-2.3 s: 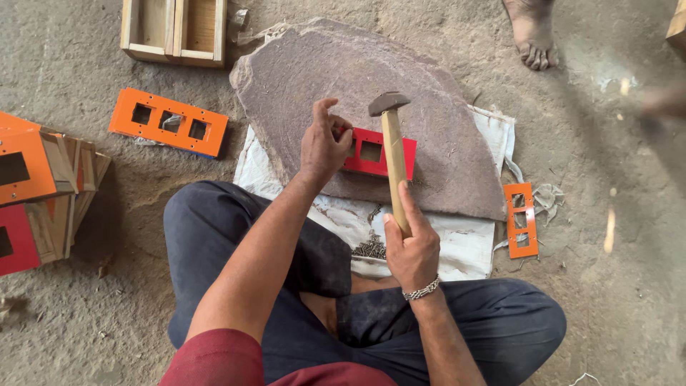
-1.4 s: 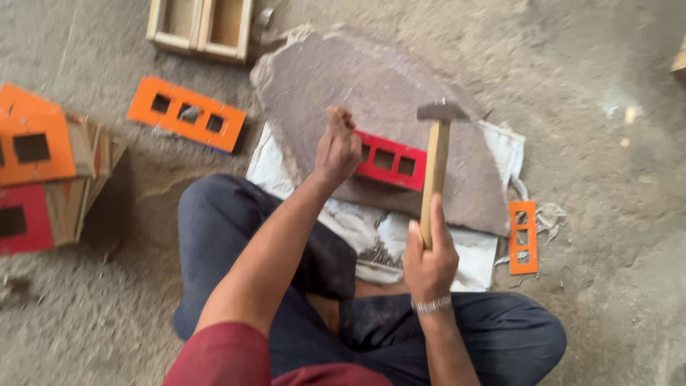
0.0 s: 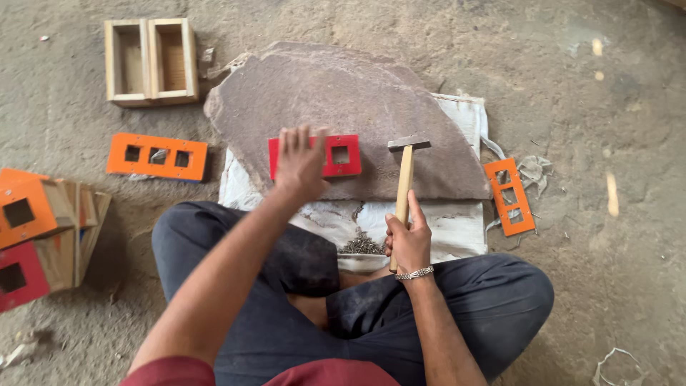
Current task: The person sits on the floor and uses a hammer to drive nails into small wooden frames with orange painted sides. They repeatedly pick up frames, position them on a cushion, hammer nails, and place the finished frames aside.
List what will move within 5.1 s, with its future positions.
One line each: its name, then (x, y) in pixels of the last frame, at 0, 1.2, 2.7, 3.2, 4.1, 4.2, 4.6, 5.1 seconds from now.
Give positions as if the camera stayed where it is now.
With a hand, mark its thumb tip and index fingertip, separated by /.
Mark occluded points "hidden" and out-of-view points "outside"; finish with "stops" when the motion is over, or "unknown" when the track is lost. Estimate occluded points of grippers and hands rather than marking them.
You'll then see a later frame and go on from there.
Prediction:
hammer with wooden handle: (405, 193) (381, 200) (384, 198) (379, 182) (370, 173) (371, 174) (382, 153) (375, 165)
left hand: (314, 180)/(323, 127) (343, 256)/(348, 254) (334, 146)/(335, 143) (339, 147)/(342, 143) (338, 145)/(324, 117) (337, 146)/(324, 118) (327, 142)/(317, 118) (322, 137)/(319, 131)
right hand: (388, 217)/(411, 192) (372, 228)/(389, 198) (371, 230)/(390, 199) (373, 231)/(388, 198) (371, 225)/(381, 191) (372, 227)/(381, 193) (382, 213)/(396, 174) (374, 214)/(387, 181)

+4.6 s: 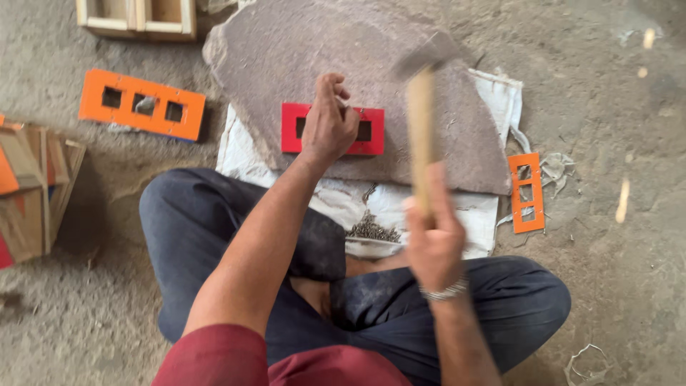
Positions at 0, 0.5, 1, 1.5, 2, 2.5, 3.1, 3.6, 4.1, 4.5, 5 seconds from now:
hammer with wooden handle: (422, 134) (402, 143) (435, 179) (422, 191) (414, 186) (413, 186) (373, 160) (349, 152) (360, 150) (455, 220) (428, 163)
left hand: (348, 107)/(340, 78) (342, 100)/(340, 93) (367, 137)/(365, 130) (359, 232)/(362, 232) (320, 133)/(323, 135) (309, 106)/(314, 104) (310, 104)/(316, 94) (312, 107)/(297, 75) (307, 105)/(291, 73) (296, 97)/(284, 74) (341, 155)/(349, 115)
right hand: (412, 203)/(437, 162) (393, 198)/(414, 163) (409, 223)/(441, 191) (399, 218)/(428, 190) (393, 215)/(421, 187) (392, 217)/(422, 189) (368, 218)/(387, 181) (355, 206)/(364, 165) (362, 203)/(378, 162) (384, 206)/(415, 186) (409, 206)/(437, 174)

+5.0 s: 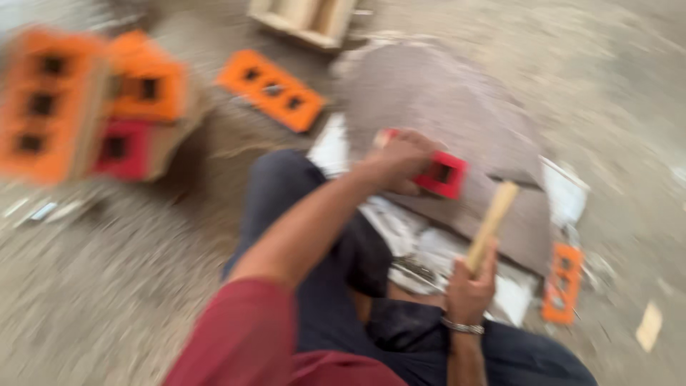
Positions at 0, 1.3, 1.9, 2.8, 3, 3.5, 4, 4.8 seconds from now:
hammer with wooden handle: (490, 225) (474, 233) (472, 234) (511, 212) (468, 205) (471, 215) (441, 198) (465, 212)
wooden box with red faceplate: (422, 164) (119, 112) stops
open wooden box frame: (326, 18) outside (389, 136) (414, 144) (416, 145) (417, 145) (440, 150) (414, 150)
left hand: (412, 191)/(432, 160) (318, 45)/(324, 28) (425, 163)/(425, 157) (389, 156)/(420, 133) (389, 155)/(420, 132) (385, 154)/(381, 133) (402, 165)/(399, 143) (299, 110)/(278, 95)
right hand: (460, 257)/(494, 238) (446, 252)/(478, 241) (448, 249)/(476, 235) (464, 260)/(508, 241) (451, 249)/(485, 228) (446, 266)/(478, 240) (420, 245)/(447, 215) (433, 232)/(457, 220)

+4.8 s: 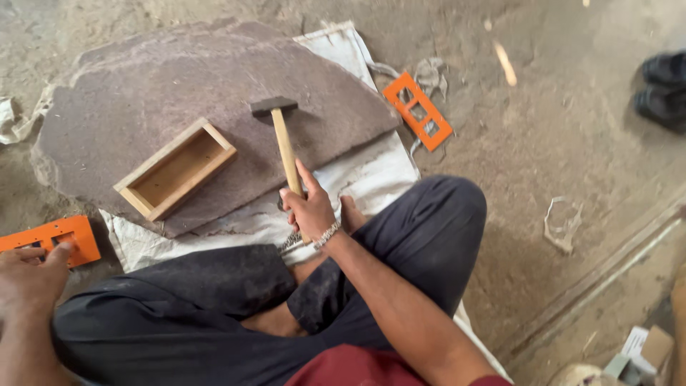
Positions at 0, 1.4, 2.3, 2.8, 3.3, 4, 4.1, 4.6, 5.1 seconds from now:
orange three-hole faceplate: (32, 252) (184, 165) (179, 170) (178, 160) stops
left hand: (74, 235)/(42, 246) (158, 192)/(97, 170) (171, 217)/(108, 164) (171, 207)/(106, 156) (173, 193)/(151, 187) (290, 233)/(294, 232) (290, 236)/(293, 236) (294, 226)/(297, 224) (195, 148)/(196, 144)
right hand: (284, 194)/(297, 160) (235, 173)/(225, 115) (241, 175)/(190, 122) (238, 166)/(192, 98) (231, 175)/(232, 102) (316, 193)/(330, 146) (313, 196)/(326, 153) (303, 202)/(314, 159) (300, 200)/(311, 161)

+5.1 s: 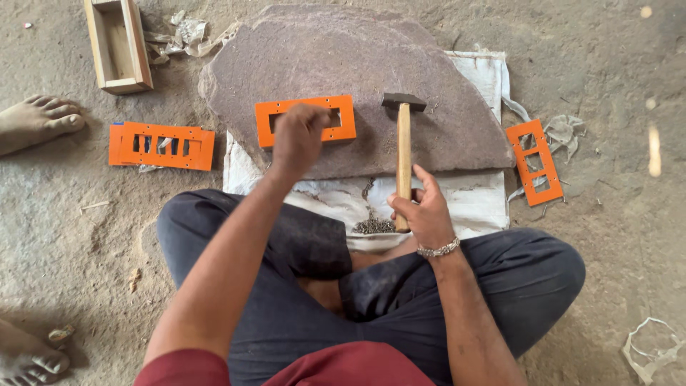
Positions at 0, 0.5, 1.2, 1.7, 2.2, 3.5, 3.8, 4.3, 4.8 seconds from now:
hammer with wooden handle: (404, 159) (401, 154) (382, 146) (355, 133) (360, 124) (368, 132) (416, 166) (425, 167) (424, 169)
open wooden box frame: (307, 129) (306, 131) (308, 128) (311, 128) (311, 129) (313, 125) (310, 124) (329, 125) (327, 125)
orange three-hole faceplate: (305, 120) (305, 122) (307, 121) (308, 121) (309, 121) (311, 119) (308, 119) (328, 117) (326, 116)
left hand: (323, 115)/(325, 113) (325, 101)/(326, 99) (329, 102)/(332, 98) (329, 103)/(319, 72) (329, 103)/(312, 70) (312, 96)/(308, 77) (301, 131)/(286, 76) (291, 143)/(288, 82) (370, 232)/(371, 224)
right hand: (392, 198)/(414, 168) (391, 192)/(405, 166) (382, 197)/(401, 161) (368, 187)/(378, 146) (371, 185)/(380, 145) (378, 181)/(388, 141) (407, 196)/(430, 159) (416, 184)/(435, 158) (413, 186)/(431, 159)

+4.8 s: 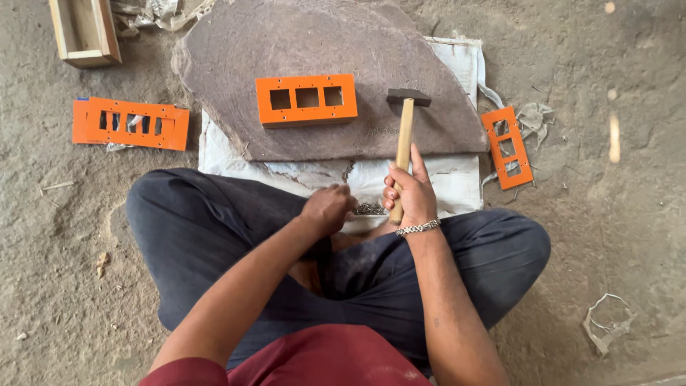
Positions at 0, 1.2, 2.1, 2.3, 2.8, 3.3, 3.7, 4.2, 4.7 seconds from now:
hammer with wooden handle: (403, 150) (402, 151) (392, 132) (358, 135) (324, 110) (318, 113) (321, 111) (326, 115) (317, 107)
left hand: (350, 216)/(351, 207) (319, 130)/(322, 125) (285, 84)/(287, 80) (285, 83)/(288, 77) (285, 80)/(268, 48) (286, 82)/(265, 48) (285, 83)/(264, 46) (281, 83)/(257, 43) (263, 69)/(218, 28)
right hand: (392, 167)/(410, 143) (390, 169)/(410, 143) (377, 178)/(401, 143) (361, 183)/(373, 144) (335, 163)/(338, 123) (332, 162)/(333, 120) (332, 161)/(334, 120) (335, 162)/(341, 120) (320, 143)/(314, 114)

